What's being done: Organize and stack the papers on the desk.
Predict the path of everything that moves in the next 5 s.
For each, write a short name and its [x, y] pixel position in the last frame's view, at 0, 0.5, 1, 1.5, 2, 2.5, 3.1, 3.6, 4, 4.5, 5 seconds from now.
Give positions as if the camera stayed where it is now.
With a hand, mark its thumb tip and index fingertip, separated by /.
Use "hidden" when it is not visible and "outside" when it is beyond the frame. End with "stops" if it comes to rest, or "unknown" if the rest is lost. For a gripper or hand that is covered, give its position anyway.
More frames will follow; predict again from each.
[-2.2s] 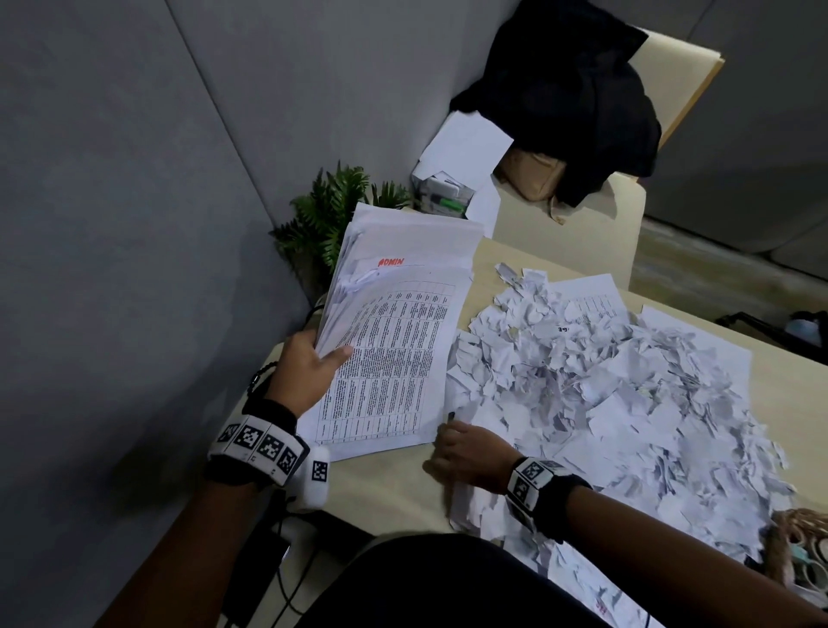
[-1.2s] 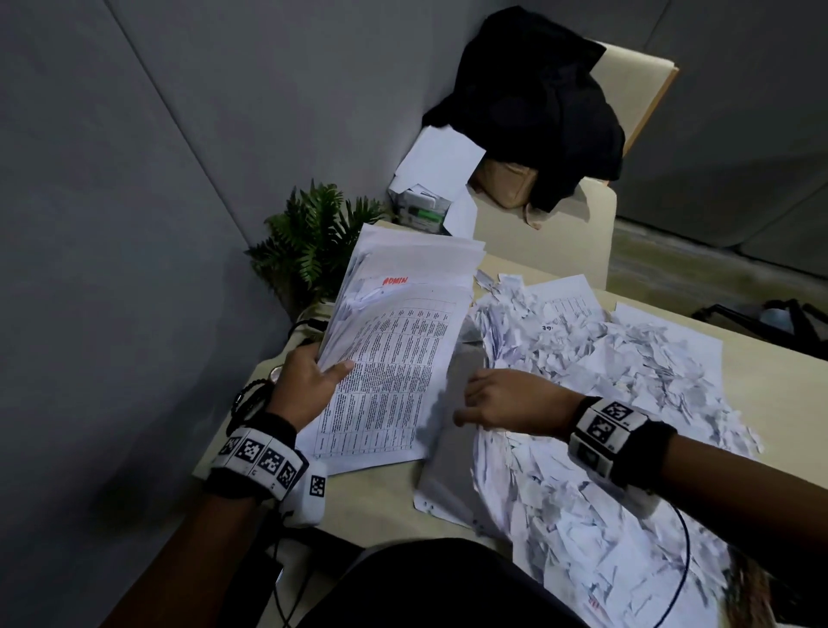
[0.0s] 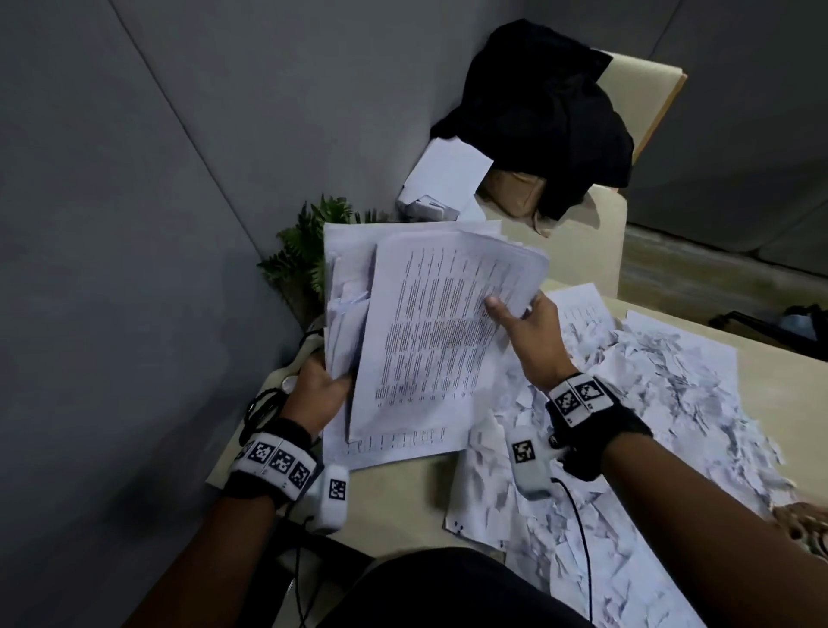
thick stack of printed papers: [388, 337] [405, 311] [412, 357] [404, 364] [375, 341] [369, 349] [358, 332] [345, 369] [389, 355] [396, 297] [407, 321]
printed table sheets: [437, 334] [418, 328] [419, 376] [404, 380] [383, 356] [375, 362] hidden hidden hidden hidden hidden
blank hole-punched sheet: [481, 486] [481, 486] [481, 486] [481, 486] [464, 482] [463, 477] [368, 329] [401, 294] [394, 343] [373, 288] [434, 318]
left hand: [366, 364]/[357, 358] [334, 341]/[351, 345] [396, 412]/[370, 379] [379, 395]/[361, 372] [342, 367]/[335, 371] [338, 375]/[327, 379] [358, 408]/[340, 380] [359, 390]/[345, 381] [352, 406]/[347, 411] [388, 355]/[356, 349] [357, 351]/[352, 356]
right hand: [488, 298]/[492, 292] [462, 299]/[457, 290] [442, 368]/[440, 345] [435, 383]/[442, 358] [452, 480]/[433, 468] [430, 467]/[427, 472] [469, 295]/[469, 279] [510, 257]/[504, 250] [437, 358]/[451, 333] [418, 330]/[437, 306] [474, 379]/[477, 350]

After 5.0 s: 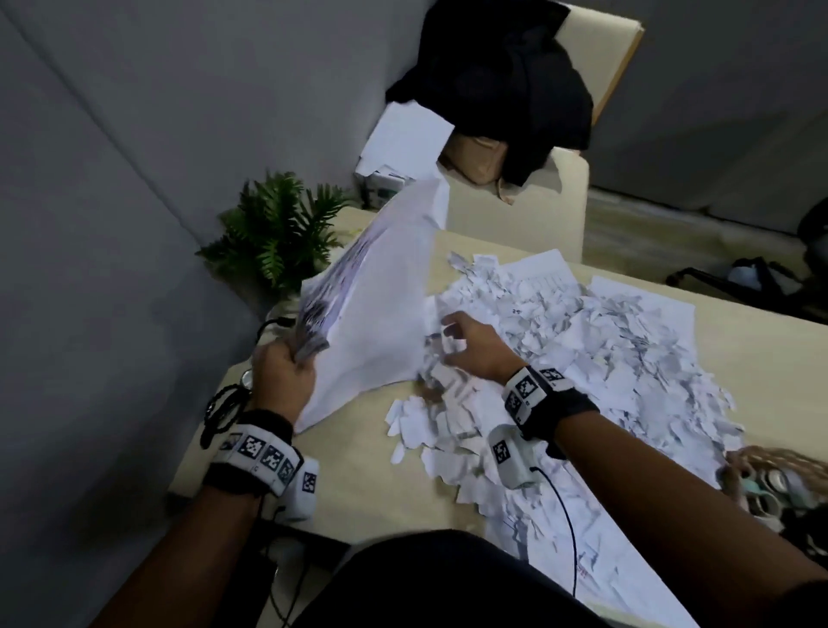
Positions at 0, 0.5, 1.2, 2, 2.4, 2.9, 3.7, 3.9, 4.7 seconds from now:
thick stack of printed papers: [369, 304] [457, 338] [547, 387] [526, 396] [525, 398] [526, 399] [531, 396] stops
blank hole-punched sheet: [382, 311] [481, 357] [572, 403] [539, 404] [535, 405] [535, 403] [544, 408] stops
printed table sheet: [647, 308] [647, 308] [647, 308] [647, 308] [646, 299] [640, 296] [748, 317] [769, 335] [777, 384]
left hand: [317, 341]/[312, 345] [430, 338]/[425, 317] [520, 378]/[512, 361] [514, 381]/[475, 363] [500, 388]/[491, 374] [500, 388]/[486, 369] [511, 382]/[476, 364] [511, 386]/[477, 367] [512, 377]/[484, 356]
right hand: [443, 358]/[445, 328] [699, 427]/[700, 418] [723, 398]/[723, 384] [673, 322]/[694, 327] [673, 326]/[693, 323] [651, 294]/[642, 288] [757, 293]/[740, 287] [800, 312]/[774, 302] [827, 417]/[812, 404]

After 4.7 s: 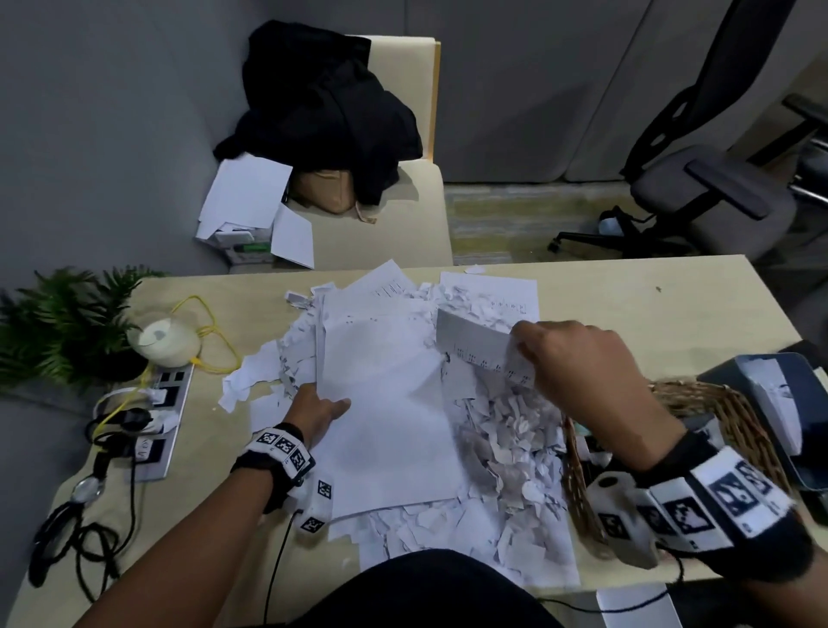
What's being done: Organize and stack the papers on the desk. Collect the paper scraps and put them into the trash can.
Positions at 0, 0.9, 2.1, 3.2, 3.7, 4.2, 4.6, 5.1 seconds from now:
thick stack of printed papers: [386, 404] [373, 408] [157, 428] [603, 257] [612, 318] [610, 323] [618, 305] [618, 305]
printed table sheet: [485, 347] [386, 416] [187, 428] [597, 263] [610, 321] [607, 327] hidden hidden
left hand: [354, 398]/[333, 384] [357, 393]/[341, 381] [170, 471]/[150, 453] [576, 276]/[564, 266] [596, 325]/[565, 322] [590, 326]/[569, 325] [542, 299]/[545, 307] [432, 282]/[435, 283]
right hand: [549, 359]/[533, 353] [380, 322]/[375, 313] [245, 448]/[253, 445] [642, 273]/[660, 231] [646, 317]/[656, 314] [663, 283]/[655, 280] [578, 289]/[575, 284] [529, 294]/[525, 280]

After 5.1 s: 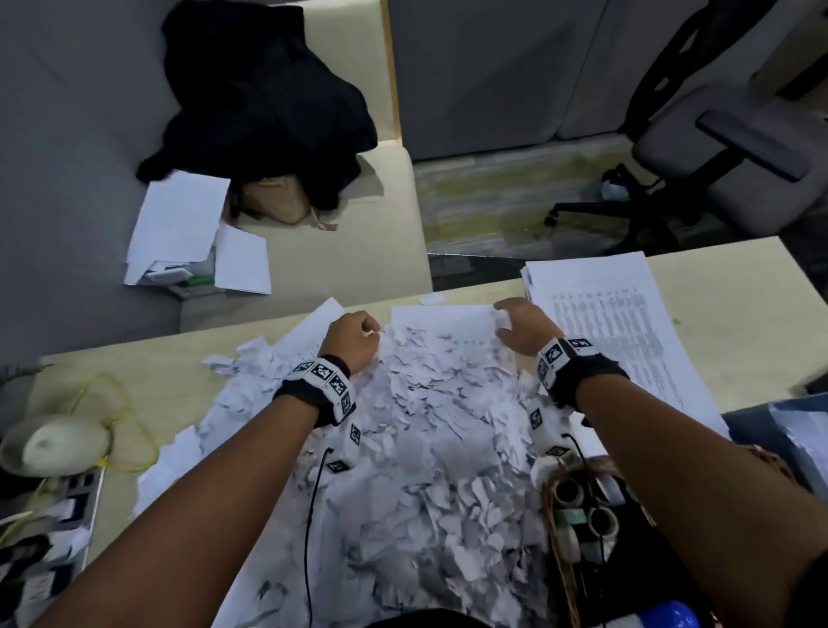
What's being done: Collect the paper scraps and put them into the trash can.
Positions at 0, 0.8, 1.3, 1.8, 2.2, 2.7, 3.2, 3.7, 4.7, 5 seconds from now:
printed table sheet: [442, 326] [430, 329] [413, 343] [422, 375] [414, 417] [395, 422] [404, 360] [418, 329] [298, 333] [270, 377]
printed table sheets: [310, 330] [310, 330] [324, 327] [312, 354] [248, 408] [248, 408] [248, 408] [248, 408] hidden hidden
left hand: [372, 334]/[377, 333] [317, 346]/[301, 320] [310, 347]/[305, 337] [297, 358]/[293, 351] [264, 419]/[273, 423] [232, 444]/[229, 459] [287, 400]/[272, 371] [384, 383]/[379, 362] [261, 345]/[257, 335] [228, 391]/[224, 389]
right hand: [498, 330]/[495, 307] [460, 344]/[462, 328] [452, 340]/[443, 338] [450, 368]/[436, 377] [460, 453]/[445, 438] [453, 471]/[441, 460] [441, 346]/[422, 342] [443, 286]/[427, 282] [325, 220]/[337, 198] [482, 362]/[484, 350]

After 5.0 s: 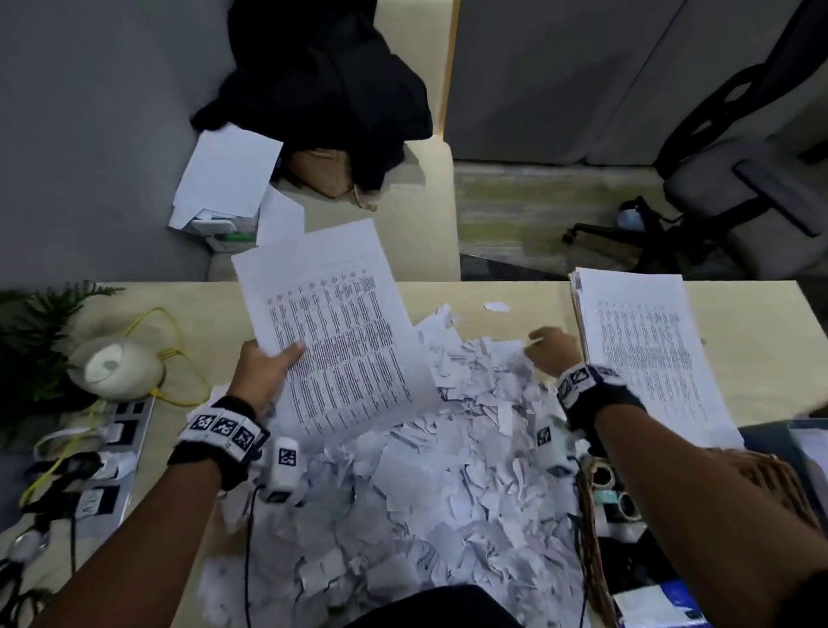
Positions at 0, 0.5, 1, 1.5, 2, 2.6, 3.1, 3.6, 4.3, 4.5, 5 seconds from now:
printed table sheet: [336, 334] [376, 391] [375, 362] [364, 364] [373, 374] [377, 389] [343, 486] [345, 289] [294, 350] [243, 371] [261, 399]
printed sheets with red mark: hidden hidden [499, 347] [501, 330] [499, 323] [486, 309] [393, 371] [373, 404] [286, 343] [239, 364] [258, 396]
printed table sheets: [357, 338] [357, 338] [357, 338] [357, 338] [357, 338] [357, 338] [357, 338] [357, 338] [357, 338] [357, 338] [323, 323]
left hand: [303, 339]/[294, 338] [342, 367]/[319, 361] [340, 342]/[332, 337] [326, 348]/[317, 340] [332, 357]/[323, 352] [335, 365]/[332, 351] [315, 366]/[329, 367] [341, 395]/[325, 368] [239, 340]/[229, 327] [190, 357]/[175, 344] [213, 389]/[204, 382]
right hand: [533, 350]/[532, 341] [521, 362]/[525, 368] [489, 347]/[519, 347] [510, 350]/[525, 374] [515, 369]/[527, 382] [522, 330]/[521, 329] [467, 358]/[469, 332] [416, 401]/[423, 372] [420, 337]/[420, 323] [433, 328]/[424, 323] [358, 313]/[359, 279]

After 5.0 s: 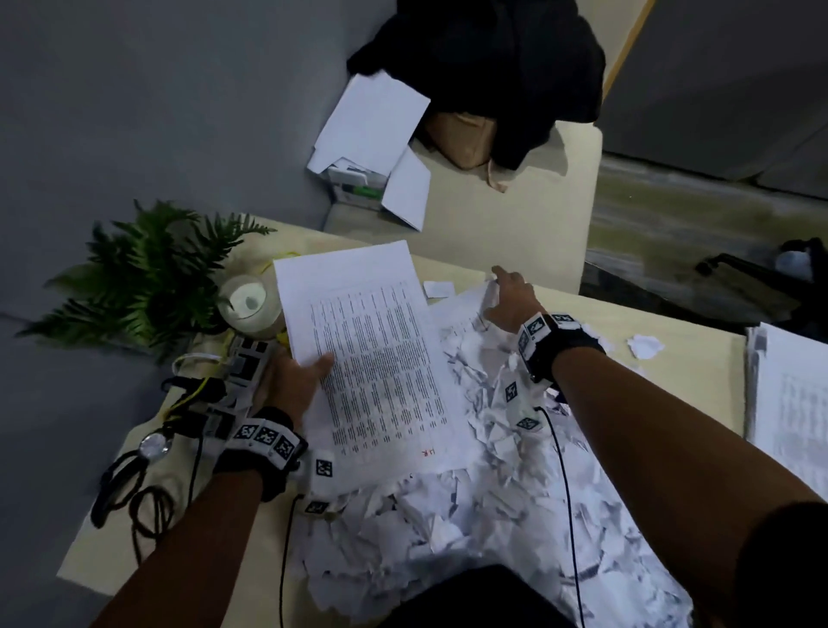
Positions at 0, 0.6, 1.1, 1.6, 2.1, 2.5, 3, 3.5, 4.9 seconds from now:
printed table sheet: [375, 373] [375, 371] [384, 376] [383, 374] [372, 372] [379, 379] [381, 376] [374, 366] [382, 357]
printed table sheets: [463, 317] [472, 310] [463, 308] [471, 311] [502, 334] [487, 360] [496, 333] [499, 293] [572, 236]
left hand: [335, 352]/[326, 340] [331, 357]/[323, 343] [337, 359]/[328, 352] [336, 359]/[325, 352] [324, 363]/[310, 354] [327, 361]/[318, 347] [330, 360]/[320, 346] [328, 348]/[317, 334] [338, 340]/[333, 329]
right hand: [487, 309]/[495, 272] [488, 324]/[509, 295] [482, 318]/[485, 301] [483, 330]/[503, 312] [520, 318]/[552, 325] [533, 374]/[536, 386] [527, 341]/[547, 349] [531, 331]/[562, 343] [612, 254]/[605, 264]

